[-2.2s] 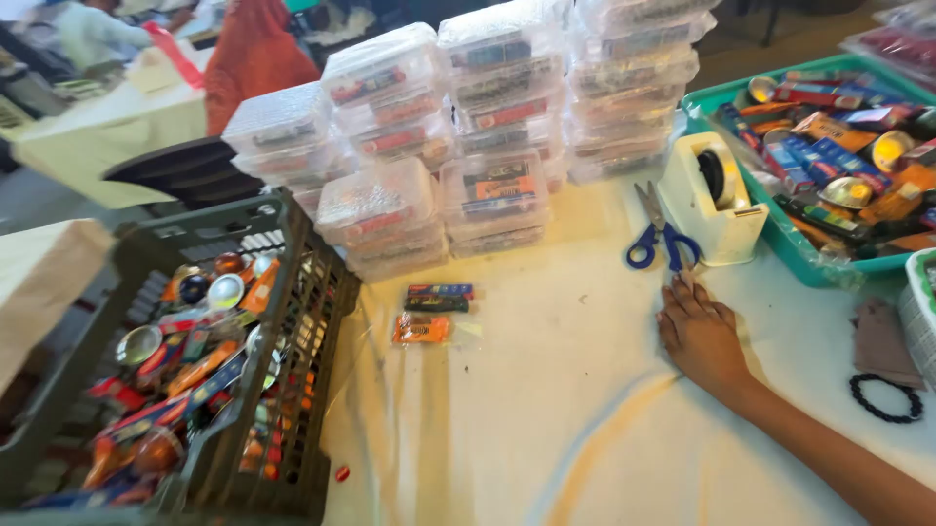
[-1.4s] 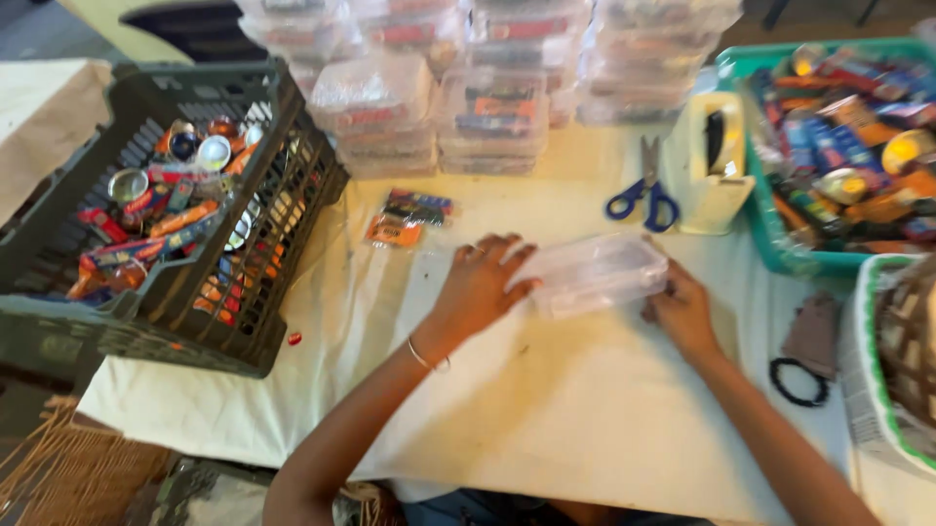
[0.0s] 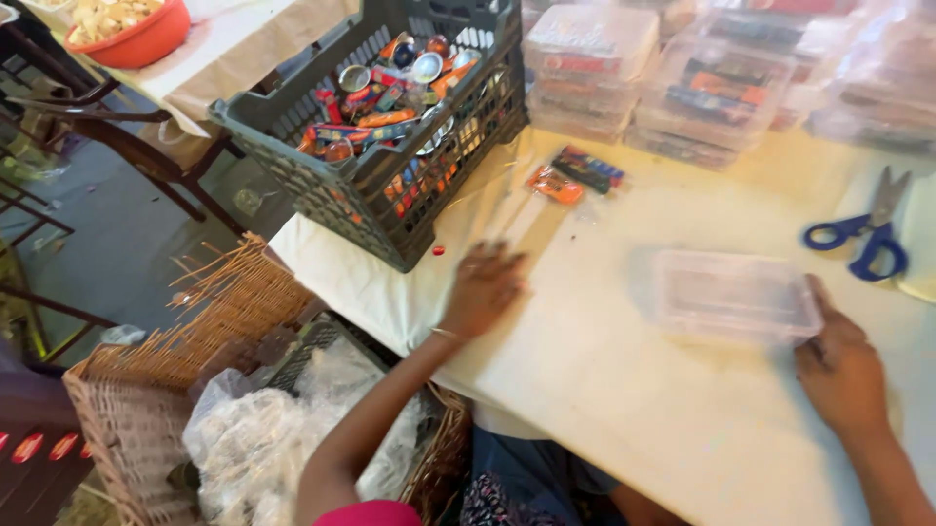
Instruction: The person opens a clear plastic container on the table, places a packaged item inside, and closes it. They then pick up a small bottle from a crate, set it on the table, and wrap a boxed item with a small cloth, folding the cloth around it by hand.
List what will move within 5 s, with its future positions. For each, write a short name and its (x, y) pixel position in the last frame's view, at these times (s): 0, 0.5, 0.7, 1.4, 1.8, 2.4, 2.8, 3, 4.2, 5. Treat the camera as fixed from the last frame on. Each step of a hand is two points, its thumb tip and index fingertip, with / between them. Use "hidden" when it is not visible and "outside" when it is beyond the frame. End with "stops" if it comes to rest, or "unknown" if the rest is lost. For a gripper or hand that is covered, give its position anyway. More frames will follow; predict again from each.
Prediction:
clear plastic container with hinged lid: (736, 297) (736, 297) (736, 297) (736, 294) (738, 276) (721, 282) (729, 286) (729, 282) (712, 290) (724, 288)
small brown cloth: (813, 343) (807, 333) (806, 334) (835, 308) (740, 264) (674, 307) (687, 286) (672, 266) (830, 364) (673, 298)
left hand: (527, 287)/(530, 253) (549, 277)/(548, 258) (570, 243)/(571, 239) (660, 356)/(655, 245) (673, 348)/(665, 244) (663, 346)/(668, 240) (668, 345)/(676, 246) (661, 341)/(673, 246) (672, 348)/(676, 247) (670, 341)/(681, 249)
right hand: (804, 337)/(808, 288) (803, 351)/(798, 307) (803, 354)/(801, 308) (827, 330)/(843, 272) (666, 315)/(731, 263) (697, 358)/(666, 308) (641, 355)/(669, 304) (644, 322)/(671, 265) (731, 325)/(788, 296) (687, 325)/(684, 289)

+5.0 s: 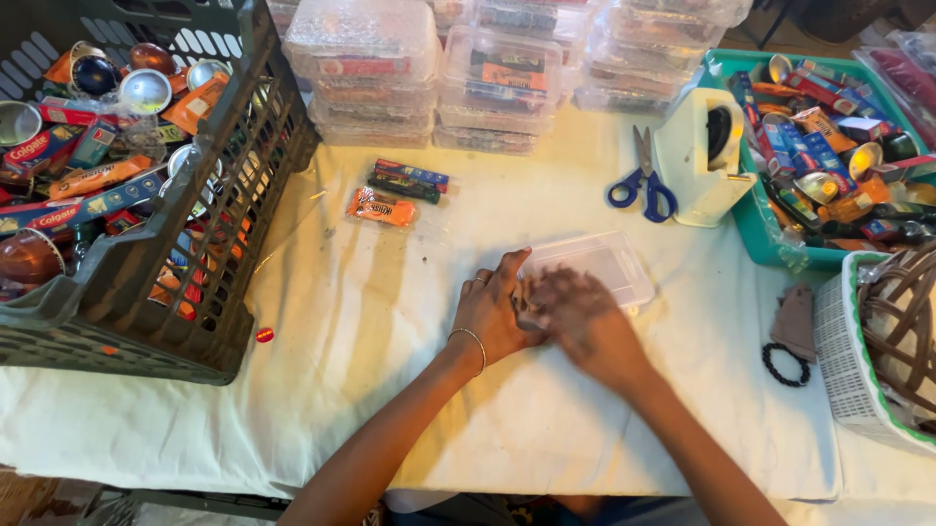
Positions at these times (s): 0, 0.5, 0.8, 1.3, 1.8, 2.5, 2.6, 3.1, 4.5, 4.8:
clear plastic container with hinged lid: (584, 278) (584, 280) (582, 276) (588, 280) (582, 280) (576, 282) (582, 282) (589, 286) (585, 292) (583, 299)
small brown cloth: (537, 298) (534, 268) (534, 291) (534, 271) (595, 269) (602, 266) (594, 291) (564, 309) (513, 226) (509, 215)
right hand: (557, 318)/(543, 287) (546, 267)/(530, 259) (559, 300)/(539, 293) (543, 265)/(528, 256) (619, 278)/(613, 277) (627, 277)/(614, 272) (623, 303)/(609, 292) (578, 327)/(568, 313) (523, 230)/(510, 225) (520, 219)/(511, 209)

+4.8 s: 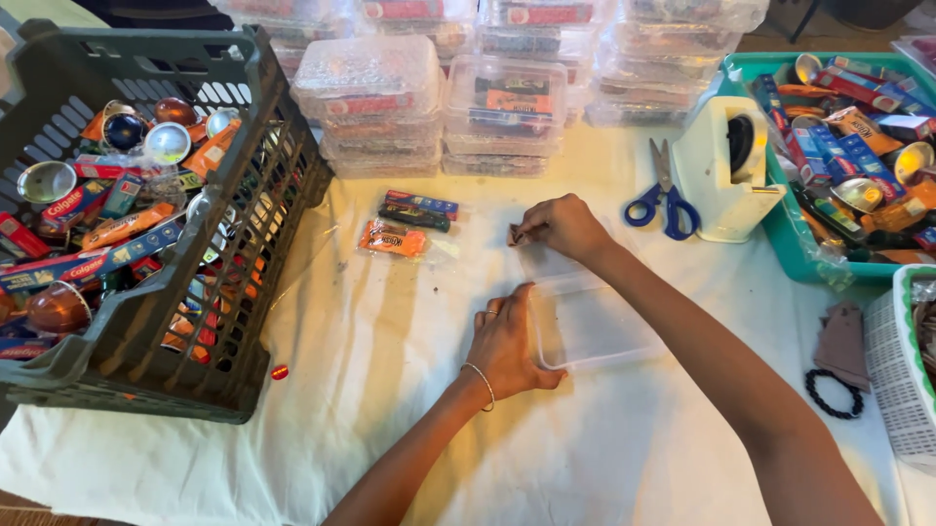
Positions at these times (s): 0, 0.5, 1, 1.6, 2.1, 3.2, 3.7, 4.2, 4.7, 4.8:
small brown cloth: (519, 235) (560, 230) (575, 234) (582, 243) (530, 269) (542, 303) (555, 341) (630, 352) hidden hidden
right hand: (531, 239)/(521, 229) (574, 235)/(564, 226) (570, 240)/(586, 239) (589, 251)/(579, 243) (541, 272)/(534, 263) (546, 322)/(539, 315) (566, 357)/(565, 355) (626, 358)/(642, 352) (640, 324)/(637, 326) (636, 308)/(634, 308)

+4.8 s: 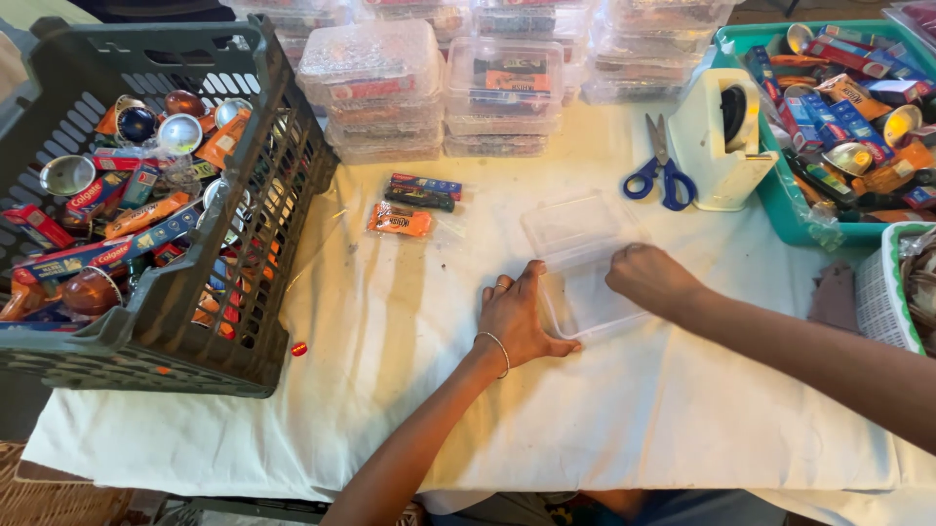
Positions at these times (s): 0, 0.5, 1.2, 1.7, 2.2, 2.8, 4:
small brown cloth: hidden hidden hidden (545, 281) (549, 322) hidden hidden
right hand: (642, 280)/(640, 281) (584, 293)/(561, 277) (570, 292)/(551, 286) (552, 282)/(541, 268) (565, 330)/(556, 328) (539, 284)/(536, 278) (562, 333)/(570, 331)

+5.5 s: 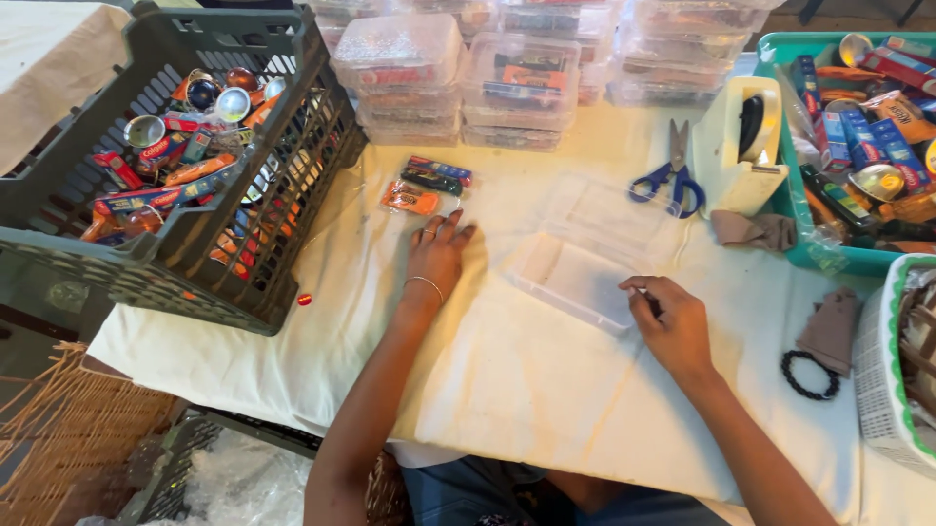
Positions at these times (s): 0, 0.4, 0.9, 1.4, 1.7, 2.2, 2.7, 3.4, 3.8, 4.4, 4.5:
clear packet of toothpaste and sachets: (426, 186) (426, 186) (433, 203) (419, 206) (410, 211) (435, 236) (436, 230) (540, 238) (548, 241) (564, 242) (569, 243)
left hand: (454, 250)/(468, 228) (454, 250)/(456, 226) (461, 260)/(470, 248) (449, 246)/(449, 239) (443, 232)/(434, 225) (441, 235)/(463, 226) (405, 225)/(438, 203) (503, 225)/(536, 202) (513, 230)/(543, 219) (508, 217)/(557, 216) (517, 219)/(559, 221)
right hand: (634, 294)/(628, 286) (633, 285)/(628, 278) (636, 277)/(632, 260) (496, 260)/(487, 231) (456, 233)/(449, 215) (455, 246)/(452, 238) (508, 264)/(518, 218) (630, 234)/(587, 239) (609, 257)/(607, 252) (632, 258)/(629, 252) (635, 258)/(633, 253)

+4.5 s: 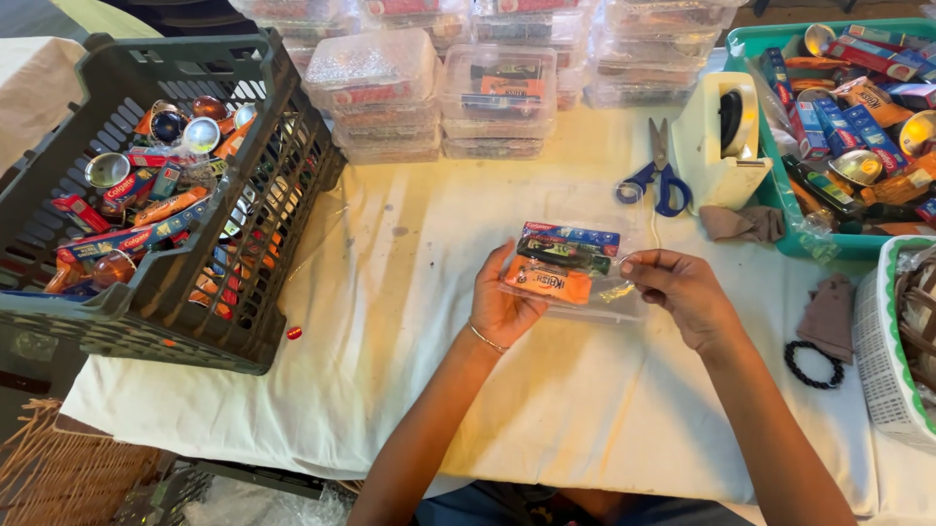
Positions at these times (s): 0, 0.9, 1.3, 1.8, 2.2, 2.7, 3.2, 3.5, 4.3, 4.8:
clear packet of toothpaste and sachets: (562, 262) (570, 271) (576, 274) (581, 278) (578, 280) stops
left hand: (505, 240)/(549, 239) (535, 271)/(517, 227) (532, 273)/(528, 231) (550, 290)/(564, 253) (549, 292)/(562, 267) (538, 292)/(563, 273) (539, 286)/(564, 263) (544, 298)/(565, 262) (563, 308)/(561, 259) (553, 311)/(562, 265)
right hand: (630, 269)/(627, 264) (624, 279)/(625, 273) (626, 278)/(627, 272) (624, 281)/(627, 276) (624, 286)/(628, 278) (621, 286)/(627, 279) (619, 289)/(623, 280) (629, 277)/(637, 269) (622, 282)/(621, 256) (615, 302)/(628, 265)

